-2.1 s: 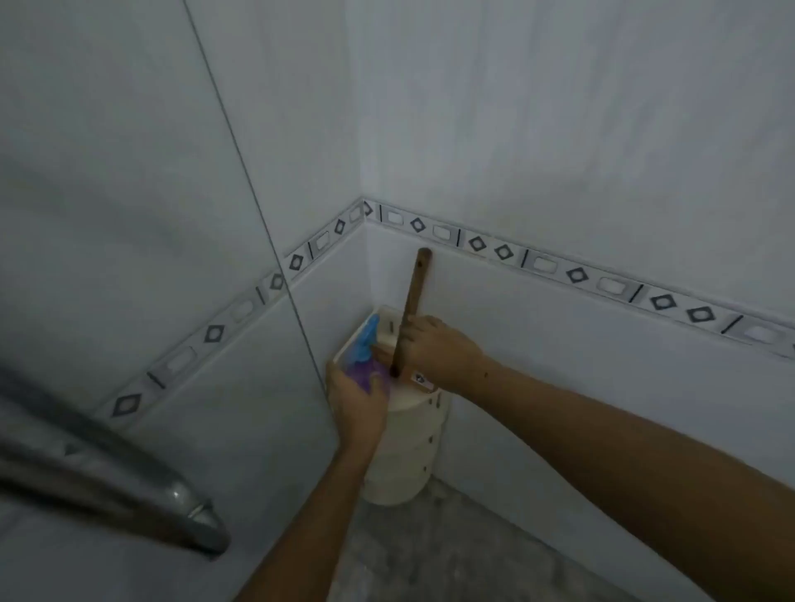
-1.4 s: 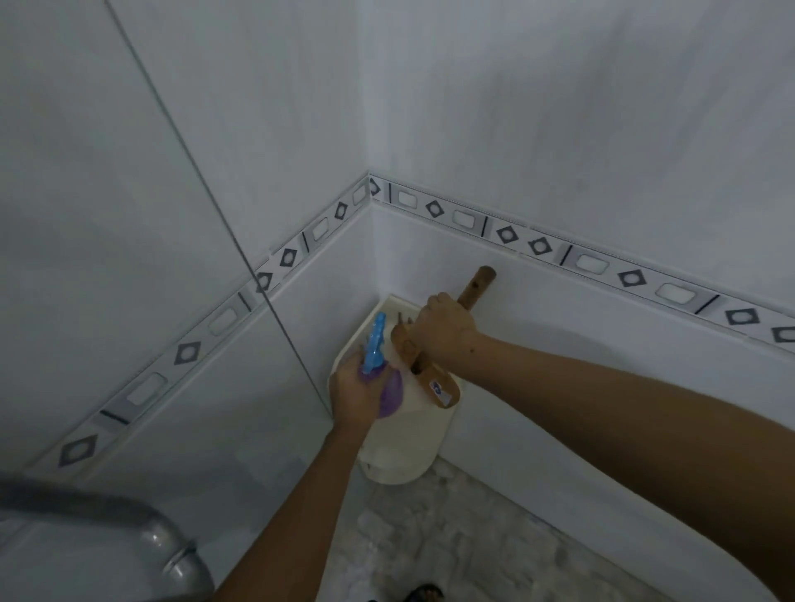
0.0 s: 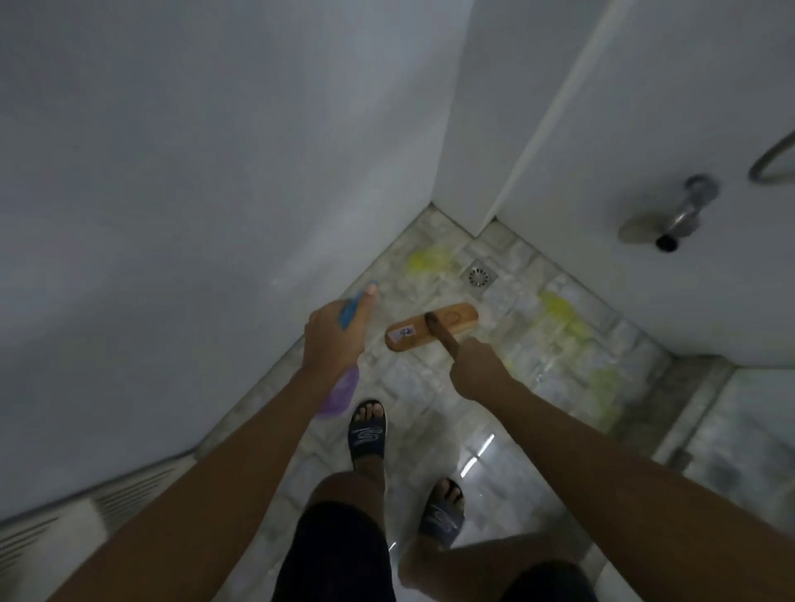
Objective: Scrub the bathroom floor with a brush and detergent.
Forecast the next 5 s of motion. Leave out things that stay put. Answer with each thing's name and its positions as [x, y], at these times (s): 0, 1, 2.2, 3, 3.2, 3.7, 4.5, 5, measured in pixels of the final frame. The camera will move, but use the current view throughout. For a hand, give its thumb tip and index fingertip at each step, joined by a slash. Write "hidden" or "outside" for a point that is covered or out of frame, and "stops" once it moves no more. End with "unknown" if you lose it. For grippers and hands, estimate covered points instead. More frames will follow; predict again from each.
purple spray bottle with blue nozzle: [342, 379] [369, 329] [377, 324] [370, 304] stops
wooden scrub brush with handle: [439, 331] [421, 307] [420, 301] [420, 271] [434, 292] [429, 288] [446, 280] [436, 285]
left hand: [370, 287]/[357, 333] [387, 286]/[377, 305] [394, 277]/[386, 299] [378, 260]/[374, 277] [376, 260]/[372, 277] [374, 261]/[372, 278] stops
right hand: [461, 364]/[463, 361] [423, 332]/[431, 324] [426, 322]/[435, 314] [427, 291]/[433, 284] [436, 309]/[445, 307] [435, 305]/[440, 304] [451, 298]/[457, 295] [443, 304]/[449, 303]

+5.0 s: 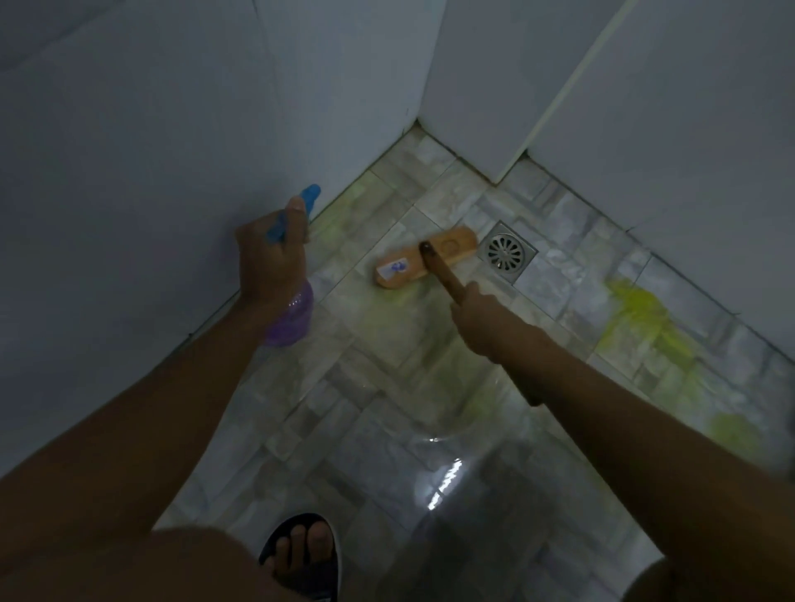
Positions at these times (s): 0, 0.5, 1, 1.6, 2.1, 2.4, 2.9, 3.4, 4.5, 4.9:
purple spray bottle with blue nozzle: [294, 305] [292, 315] [209, 416] [177, 448] [167, 447] [161, 446] [160, 448] [155, 452] [156, 458] [165, 502]
wooden scrub brush with handle: [437, 267] [402, 217] [387, 253] [401, 285] [373, 307] [388, 205] [424, 197] [394, 208] [333, 369] [350, 340]
left hand: [293, 195]/[307, 243] [303, 200]/[300, 255] [209, 298]/[212, 346] [165, 330]/[176, 373] [136, 332]/[164, 371] [113, 344]/[156, 371] [118, 341]/[161, 372] [119, 341]/[158, 369] [127, 345]/[160, 381] [151, 388]/[175, 422]
right hand: [453, 304]/[461, 302] [420, 254]/[425, 246] [404, 290]/[414, 272] [423, 321]/[435, 311] [403, 340]/[414, 335] [397, 244]/[401, 230] [438, 230]/[450, 228] [421, 240]/[420, 235] [375, 404]/[379, 390] [376, 382]/[384, 372]

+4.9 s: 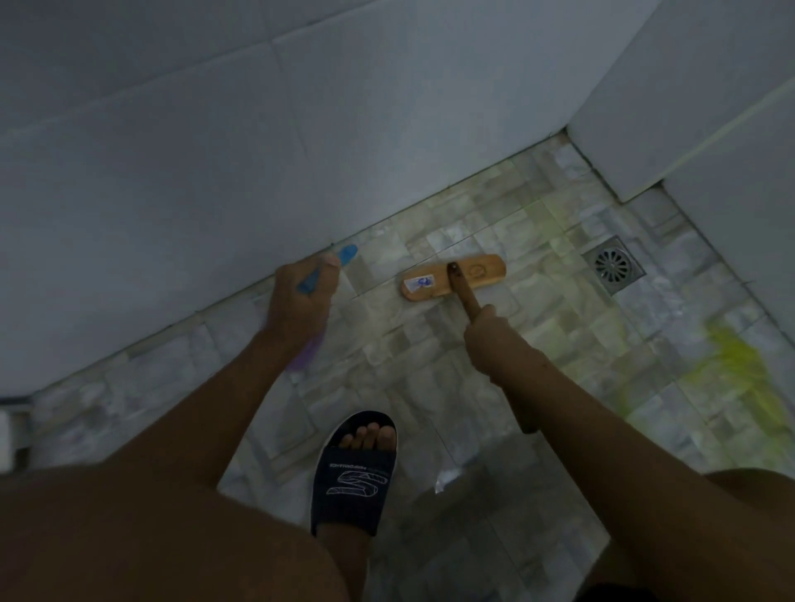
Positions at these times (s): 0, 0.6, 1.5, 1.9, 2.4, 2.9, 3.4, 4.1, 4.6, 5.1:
purple spray bottle with blue nozzle: [308, 344] [355, 324] [365, 265] [361, 270] [363, 269] [358, 272] [303, 329] [290, 337] stops
wooden scrub brush with handle: [461, 287] [480, 295] [513, 262] [552, 174] [579, 180] [530, 245] [443, 261] [432, 311] [411, 240] [510, 197]
left hand: [331, 255]/[326, 292] [409, 235]/[389, 276] [396, 181]/[392, 220] [365, 182]/[377, 216] [366, 177]/[379, 212] [366, 181]/[377, 214] [324, 243]/[333, 275] [306, 245]/[318, 277] stops
right hand: [473, 327]/[480, 324] [494, 335]/[499, 336] [531, 298]/[535, 299] [549, 212]/[554, 213] [585, 211]/[579, 198] [544, 277]/[552, 281] [466, 296]/[469, 292] [465, 353]/[470, 345] [447, 271]/[449, 267] [501, 232]/[499, 238]

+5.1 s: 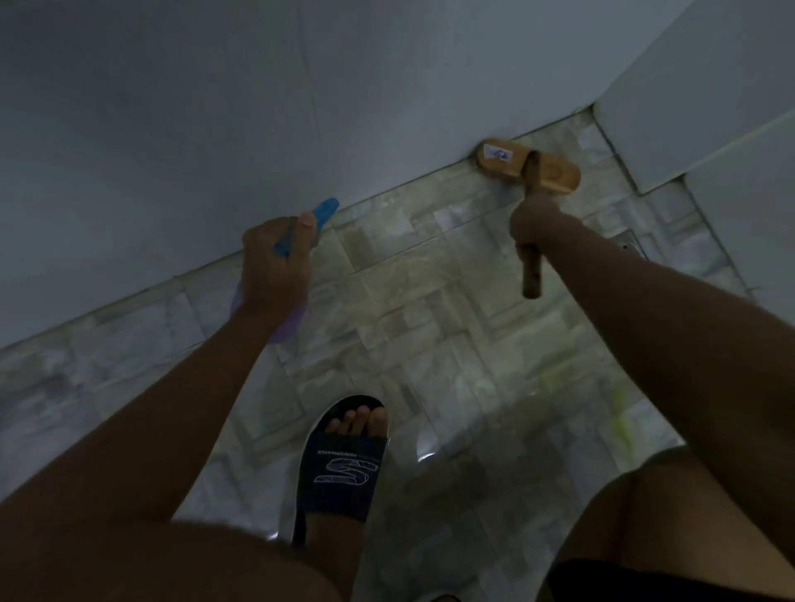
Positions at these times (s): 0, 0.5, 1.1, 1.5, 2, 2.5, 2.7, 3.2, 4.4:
purple spray bottle with blue nozzle: [284, 314] [300, 305] [454, 304] [475, 319] [475, 327] [475, 291] [472, 288] [476, 282] [577, 326]
wooden scrub brush with handle: [530, 177] [439, 281] [568, 410] [584, 391] [576, 388] [635, 313] [557, 369] [563, 323] [660, 387]
left hand: [300, 210]/[314, 246] [369, 228]/[340, 255] [562, 294]/[509, 303] [581, 306]/[530, 312] [577, 274]/[526, 289] [560, 225]/[516, 245] [559, 218]/[516, 239] [569, 232]/[532, 250] [681, 333]/[630, 328]
right hand: [516, 215]/[512, 221] [434, 325]/[433, 336] [556, 420]/[542, 430] [573, 396]/[539, 413] [559, 396]/[530, 410] [616, 324]/[595, 327] [544, 388]/[521, 396] [555, 342]/[534, 354] [651, 390]/[613, 394]

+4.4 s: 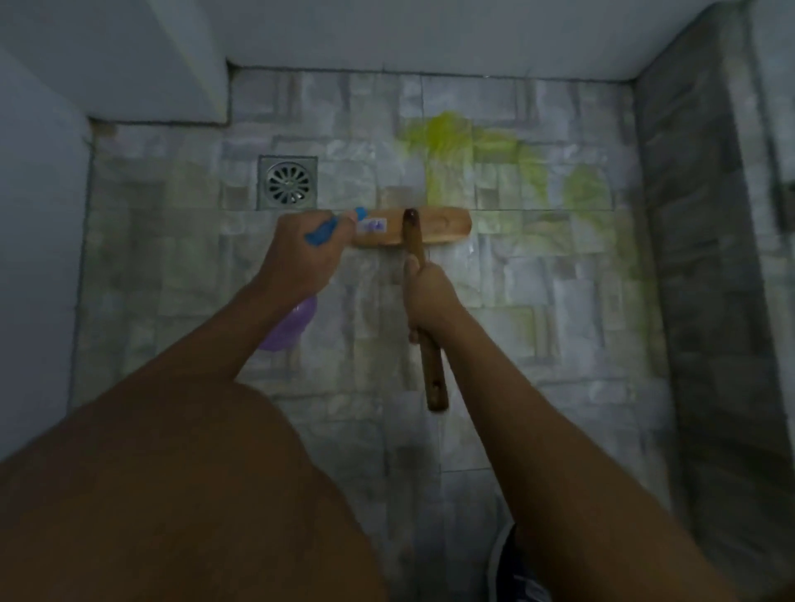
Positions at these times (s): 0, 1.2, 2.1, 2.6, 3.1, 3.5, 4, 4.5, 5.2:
purple spray bottle with blue nozzle: [296, 314] [300, 217] [296, 212] [296, 212] [296, 214] [309, 210] [313, 213] [289, 203] [310, 213]
wooden scrub brush with handle: [412, 240] [417, 160] [481, 177] [422, 187] [417, 104] [464, 226] [460, 214] [458, 210] [456, 206]
left hand: [348, 216]/[327, 254] [306, 97]/[303, 140] [298, 105]/[298, 131] [297, 104]/[297, 130] [307, 104]/[303, 139] [362, 133]/[343, 143] [369, 140]/[349, 149] [384, 163]/[361, 176] [362, 115]/[337, 147]
right hand: [408, 253]/[403, 281] [419, 176]/[415, 199] [479, 192]/[474, 223] [424, 205]/[425, 233] [427, 129]/[419, 143] [467, 242]/[467, 274] [460, 225]/[457, 260] [459, 221]/[457, 254] [456, 215]/[452, 246]

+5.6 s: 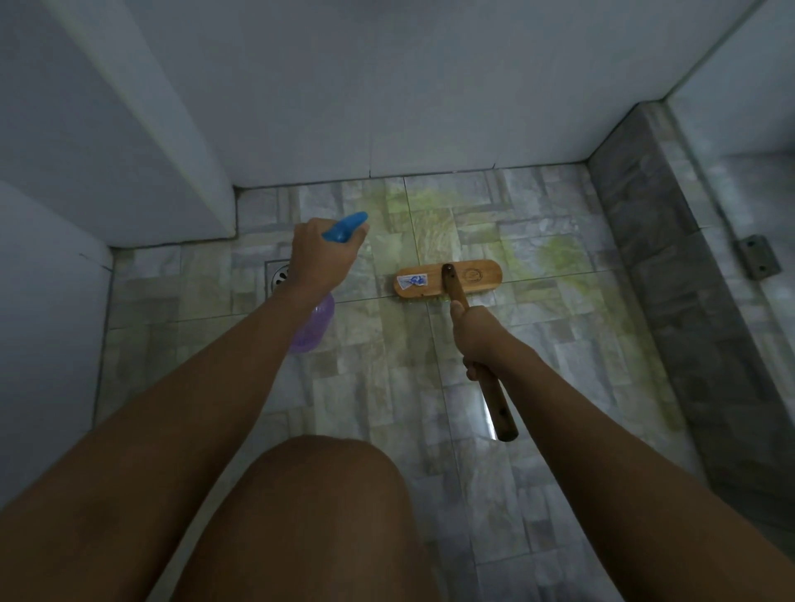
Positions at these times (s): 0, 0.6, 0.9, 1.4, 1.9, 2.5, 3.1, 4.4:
purple spray bottle with blue nozzle: [317, 313] [279, 306] [261, 305] [252, 296] stops
wooden scrub brush with handle: [455, 289] [450, 272] [389, 200] [432, 193] [442, 256] [420, 299] [438, 190] [381, 266]
left hand: [366, 225]/[345, 252] [287, 208]/[279, 242] [258, 207]/[254, 241] [232, 204]/[238, 239] [232, 209]/[239, 241] [232, 204]/[238, 240] [228, 203]/[234, 238] [230, 197]/[235, 231]
right hand: [454, 299]/[453, 329] [452, 279]/[453, 304] [395, 219]/[390, 229] [436, 211]/[428, 211] [445, 269]/[446, 299] [426, 317]/[431, 346] [440, 211]/[433, 224] [384, 280]/[384, 306]

